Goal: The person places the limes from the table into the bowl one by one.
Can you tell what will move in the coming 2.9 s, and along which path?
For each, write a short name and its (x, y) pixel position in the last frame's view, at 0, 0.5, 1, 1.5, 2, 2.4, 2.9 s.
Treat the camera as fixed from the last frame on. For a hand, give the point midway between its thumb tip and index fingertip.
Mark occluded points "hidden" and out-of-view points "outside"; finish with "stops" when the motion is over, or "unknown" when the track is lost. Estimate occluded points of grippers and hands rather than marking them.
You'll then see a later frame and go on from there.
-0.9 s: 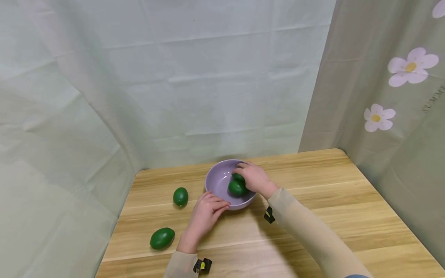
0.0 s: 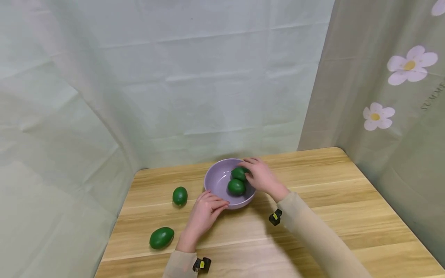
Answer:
right hand: (234, 169) (244, 168) (248, 173) (249, 175) (248, 178) stops

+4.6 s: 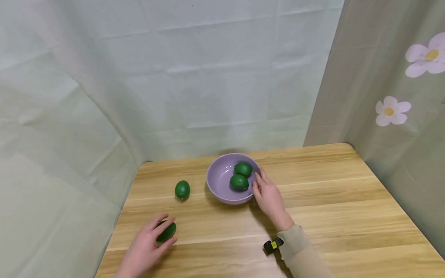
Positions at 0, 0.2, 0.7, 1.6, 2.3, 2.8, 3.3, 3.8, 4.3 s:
green lime: (165, 231) (165, 231) (163, 229) (164, 229) (173, 222) (191, 207) (209, 196) (216, 192) (218, 191)
left hand: (168, 230) (167, 231) (163, 232) (162, 229) (171, 223) (188, 211) (205, 200) (212, 196) (215, 196)

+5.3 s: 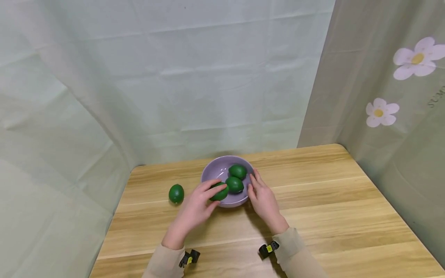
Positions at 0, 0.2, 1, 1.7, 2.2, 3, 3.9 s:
green lime: (218, 192) (221, 192) (222, 190) (225, 190) (227, 194) (230, 197) (229, 197)
left hand: (216, 195) (218, 195) (219, 192) (222, 192) (224, 194) (224, 196) (220, 185)

